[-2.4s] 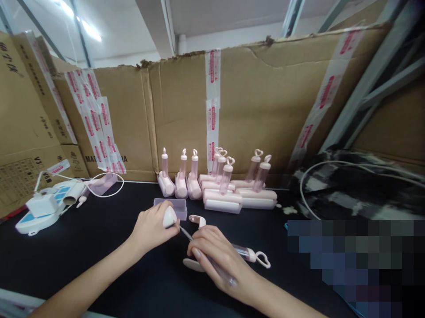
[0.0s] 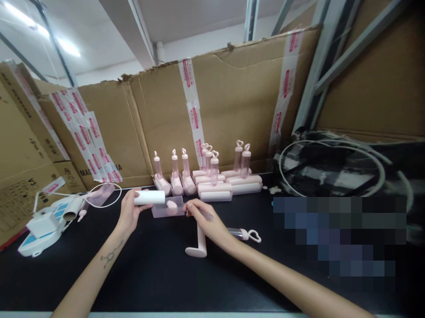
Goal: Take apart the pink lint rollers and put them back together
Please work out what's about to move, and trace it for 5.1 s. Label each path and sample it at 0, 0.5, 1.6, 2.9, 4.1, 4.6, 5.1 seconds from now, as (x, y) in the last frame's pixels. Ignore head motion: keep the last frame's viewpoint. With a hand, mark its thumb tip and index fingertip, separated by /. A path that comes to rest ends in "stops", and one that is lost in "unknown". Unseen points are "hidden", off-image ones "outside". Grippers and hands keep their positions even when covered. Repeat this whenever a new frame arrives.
pry tool with clear handle: (201, 212) (217, 221) (198, 215) (234, 166) (232, 184) (224, 221) (202, 247)
pink roller frame: (201, 238) (201, 233) (150, 206) (149, 216) (129, 197) stops
clear handle with heart loop: (236, 234) (216, 229) (183, 214) (160, 211) (147, 197) stops
white lint roll: (149, 198) (167, 205) (167, 202) (142, 197) (134, 184) stops
translucent purple cover: (168, 208) (168, 208) (168, 208) (151, 203) (135, 190) stops
pink roller frame: (215, 187) (215, 187) (215, 187) (215, 187) (185, 190) (164, 235) (170, 237)
clear handle with heart loop: (214, 170) (214, 170) (214, 170) (215, 168) (228, 173) (194, 261) (205, 249)
white lint roll: (216, 195) (216, 195) (216, 195) (216, 195) (194, 199) (154, 232) (162, 233)
translucent purple cover: (216, 198) (216, 198) (216, 198) (216, 198) (181, 212) stops
left hand: (140, 193)/(142, 189) (167, 206)/(164, 207) (149, 211)/(146, 209) (150, 220)/(148, 216) (174, 219)/(168, 199) (174, 223)/(170, 214) (180, 225)/(174, 214)
right hand: (189, 202)/(185, 211) (219, 237)/(217, 227) (198, 226)/(178, 208) (216, 174)/(219, 160) (208, 188)/(211, 182) (205, 227)/(194, 231) (193, 242)/(194, 246)

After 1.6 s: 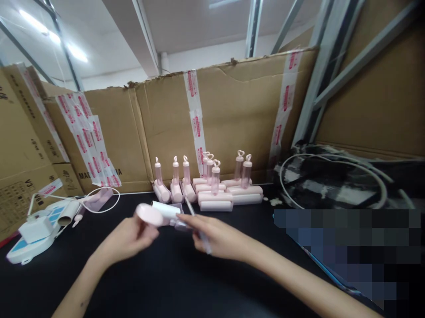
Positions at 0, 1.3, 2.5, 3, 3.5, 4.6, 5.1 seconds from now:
pry tool with clear handle: (198, 225) (235, 176) (234, 195) (226, 235) (202, 260) (223, 210) (205, 240)
pink roller frame: (150, 215) (147, 224) (127, 204) stops
clear handle with heart loop: (183, 224) (158, 218) (146, 204) stops
white lint roll: (167, 210) (140, 204) (133, 190) stops
translucent purple cover: (171, 216) (150, 211) (134, 196) stops
pink roller frame: (216, 197) (216, 197) (186, 199) (162, 246) (169, 248) (205, 232) (219, 218)
clear handle with heart loop: (215, 178) (216, 178) (231, 184) (193, 275) (204, 263) (244, 251) (230, 236)
white lint roll: (216, 205) (216, 205) (195, 209) (151, 242) (159, 243) (165, 213) (167, 217)
translucent purple cover: (216, 208) (216, 208) (181, 222) stops
left hand: (148, 219)/(145, 217) (148, 228)/(146, 224) (173, 228)/(167, 206) (173, 233)/(169, 223) (179, 235)/(173, 223) (171, 215)/(166, 206) (172, 220)/(168, 206)
right hand: (198, 237)/(178, 217) (217, 183)/(220, 169) (210, 199)/(213, 192) (206, 240)/(195, 243) (193, 254)/(193, 259) (208, 211)/(212, 222) (191, 238)/(195, 253)

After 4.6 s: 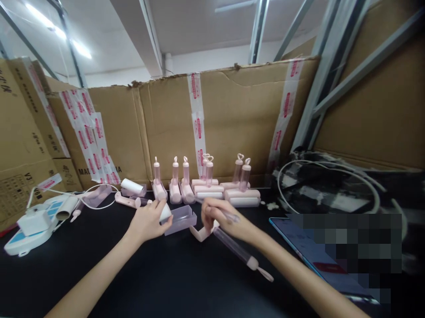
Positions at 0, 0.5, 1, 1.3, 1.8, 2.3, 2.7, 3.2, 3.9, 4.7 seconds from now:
pry tool with clear handle: (220, 211) (202, 239) (203, 240) (202, 243) (199, 246) (210, 227) (208, 228) (209, 223) (246, 215) (232, 206)
pink roller frame: (203, 231) (216, 218) (216, 218) (216, 218) (216, 218) (216, 218) (216, 218) (216, 218) (207, 211) (124, 200)
clear handle with heart loop: (239, 252) (226, 236) (226, 236) (226, 236) (226, 236) hidden hidden hidden (228, 214) (217, 198)
white lint roll: (163, 212) (165, 216) (164, 216) (165, 217) (161, 217) (162, 206) (161, 208) (154, 205) (183, 215) (177, 213)
round pink end cap: hidden (168, 216) (167, 216) (167, 217) (170, 213) (181, 221) (181, 221) (181, 221) hidden hidden
left hand: (169, 214)/(165, 205) (170, 219)/(167, 205) (169, 218)/(165, 205) (169, 220)/(166, 208) (166, 222)/(163, 213) (152, 198)/(152, 195) (150, 200)/(151, 197) (146, 197)/(147, 197) (176, 211)/(177, 210) (137, 187)/(130, 187)
right hand: (206, 212)/(209, 222) (188, 237)/(192, 251) (192, 242)/(194, 253) (192, 245)/(193, 255) (194, 242)/(195, 247) (193, 222)/(197, 232) (193, 224)/(197, 235) (196, 218)/(200, 228) (227, 222)/(231, 217) (210, 205)/(210, 195)

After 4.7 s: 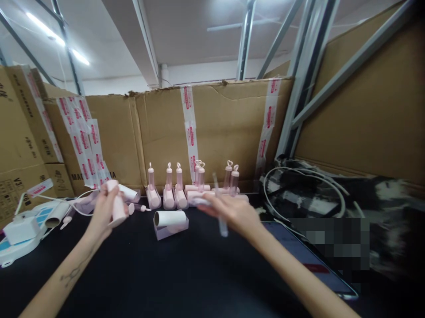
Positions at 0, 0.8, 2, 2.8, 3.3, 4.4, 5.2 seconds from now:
pry tool with clear handle: (220, 209) (196, 225) hidden hidden (239, 217) (207, 255) (233, 212)
pink roller frame: (118, 205) (186, 265) (123, 225) stops
clear handle with heart loop: (206, 202) (182, 239) (135, 219) stops
white lint roll: (170, 218) (170, 218) (120, 208) stops
translucent purple cover: (171, 229) (171, 229) (122, 215) stops
pink roller frame: (238, 198) (238, 198) (229, 200) (203, 238) (200, 203) (173, 251) (220, 214)
clear handle with heart loop: (234, 181) (234, 181) (234, 180) (195, 205) (245, 191) (203, 263) (260, 219)
white lint roll: (230, 206) (230, 206) (231, 206) (209, 249) (204, 214) (164, 247) (151, 221)
translucent purple cover: (230, 208) (230, 208) (231, 209) (212, 255) (186, 228) (187, 223) (187, 223)
left hand: (131, 192)/(124, 192) (184, 271)/(196, 253) (123, 233)/(118, 218) (196, 256)/(181, 211) (179, 240)/(171, 209) (185, 233)/(182, 219) (166, 205)/(161, 196)
right hand: (200, 209)/(200, 200) (185, 235)/(180, 215) (229, 187)/(238, 180) (194, 225)/(192, 220) (214, 203)/(216, 198) (194, 243)/(196, 252) (228, 210)/(224, 212)

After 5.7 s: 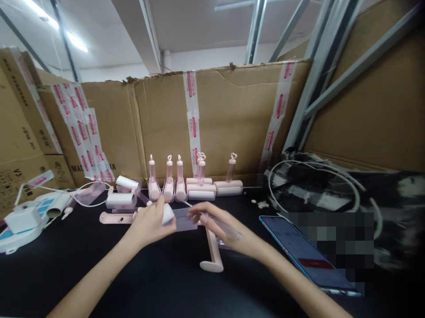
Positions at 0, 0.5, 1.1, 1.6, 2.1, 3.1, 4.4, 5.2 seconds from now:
pry tool with clear handle: (220, 223) (211, 237) (212, 224) (213, 225) (211, 226) (219, 215) (251, 201) (203, 219)
pink roller frame: (213, 252) (213, 252) (213, 252) (213, 252) (213, 252) (213, 252) (113, 206) (193, 249)
clear handle with heart loop: (256, 225) (244, 244) (244, 244) (244, 244) (244, 244) (244, 244) (227, 190) (188, 235)
white lint roll: (167, 214) (169, 218) (159, 204) (162, 205) (162, 207) (168, 204) (173, 216) (174, 214)
round pink end cap: (169, 214) (171, 216) (185, 219) (185, 219) (185, 219) (185, 219) hidden hidden
left hand: (172, 219)/(168, 203) (175, 222)/(172, 209) (166, 206)/(162, 190) (150, 193)/(151, 192) (151, 194)/(152, 193) (155, 196)/(156, 193) (132, 186)/(136, 195) (185, 254)/(191, 241)
right hand: (203, 217)/(192, 212) (193, 230)/(184, 232) (199, 217)/(193, 224) (198, 216)/(190, 224) (196, 218)/(189, 227) (205, 205)/(199, 213) (221, 201)/(217, 187) (190, 221)/(184, 205)

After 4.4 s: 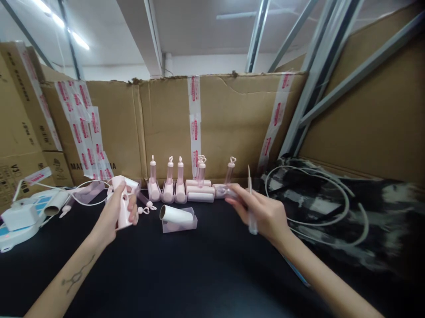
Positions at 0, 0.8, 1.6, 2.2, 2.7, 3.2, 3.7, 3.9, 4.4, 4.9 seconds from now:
pry tool with clear handle: (252, 203) (204, 219) (165, 214) hidden hidden (224, 224) (234, 262) (236, 260) (213, 252) (234, 211)
pink roller frame: (122, 203) (194, 248) (98, 247) (92, 246) stops
clear handle with heart loop: (229, 192) (189, 234) (113, 237) stops
white lint roll: (177, 216) (175, 213) (101, 216) stops
translucent purple cover: (180, 223) (181, 223) (104, 226) stops
pink roller frame: (224, 187) (224, 187) (224, 187) (228, 185) (215, 203) (188, 241) (178, 243) (177, 243) (190, 238) (217, 211)
clear handle with heart loop: (230, 171) (230, 171) (230, 171) (240, 170) (239, 198) (235, 281) (209, 270) (209, 265) (210, 249) (248, 235)
white lint roll: (229, 193) (229, 193) (229, 193) (227, 191) (211, 203) (180, 226) (169, 234) (170, 233) (175, 232) (179, 223)
translucent purple cover: (229, 195) (229, 195) (229, 195) (227, 193) (205, 240) (208, 219) stops
left hand: (138, 184)/(141, 194) (186, 253)/(192, 241) (91, 252)/(98, 228) (180, 272)/(188, 245) (194, 239)/(188, 218) (171, 201)/(178, 201) (190, 232)/(181, 220) (192, 234)/(182, 222) (186, 221)/(178, 212) (183, 228)/(181, 216)
right hand: (223, 203)/(219, 189) (191, 221)/(185, 205) (157, 206)/(157, 194) (229, 174)/(233, 174) unknown

